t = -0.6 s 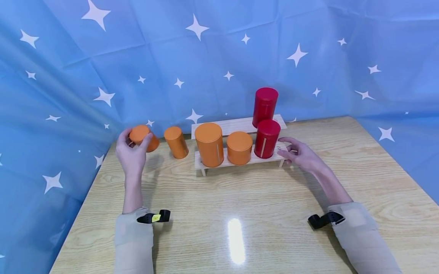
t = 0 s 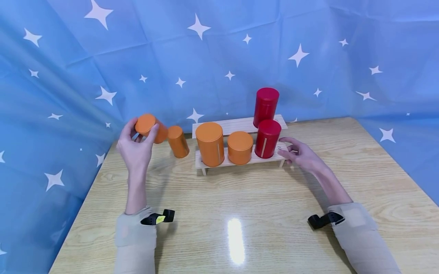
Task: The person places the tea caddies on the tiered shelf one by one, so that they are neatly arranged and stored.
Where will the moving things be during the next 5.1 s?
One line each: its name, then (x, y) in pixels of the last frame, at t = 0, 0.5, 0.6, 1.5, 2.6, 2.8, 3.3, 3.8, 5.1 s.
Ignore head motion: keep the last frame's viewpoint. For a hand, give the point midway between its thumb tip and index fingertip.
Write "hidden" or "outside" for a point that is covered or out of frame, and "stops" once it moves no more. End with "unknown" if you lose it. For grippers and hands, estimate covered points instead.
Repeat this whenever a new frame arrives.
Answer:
short orange tea caddy: (152, 128) (174, 110) (179, 106) (230, 103) (238, 117) stops
left hand: (153, 121) (176, 102) (182, 98) (237, 96) (245, 109) (246, 109) (247, 107) (232, 93) (181, 130)

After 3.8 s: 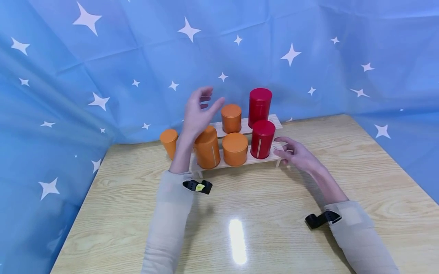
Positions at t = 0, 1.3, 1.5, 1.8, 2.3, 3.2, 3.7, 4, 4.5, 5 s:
tall slim orange tea caddy: (171, 145) (171, 145) (172, 145) (172, 145) (172, 145) (167, 125) (179, 125) (182, 123) (190, 117) (199, 115)
left hand: (224, 94) (175, 133) (175, 136) (176, 138) (176, 139) (170, 120) (183, 118) (187, 116) (196, 111) (206, 109)

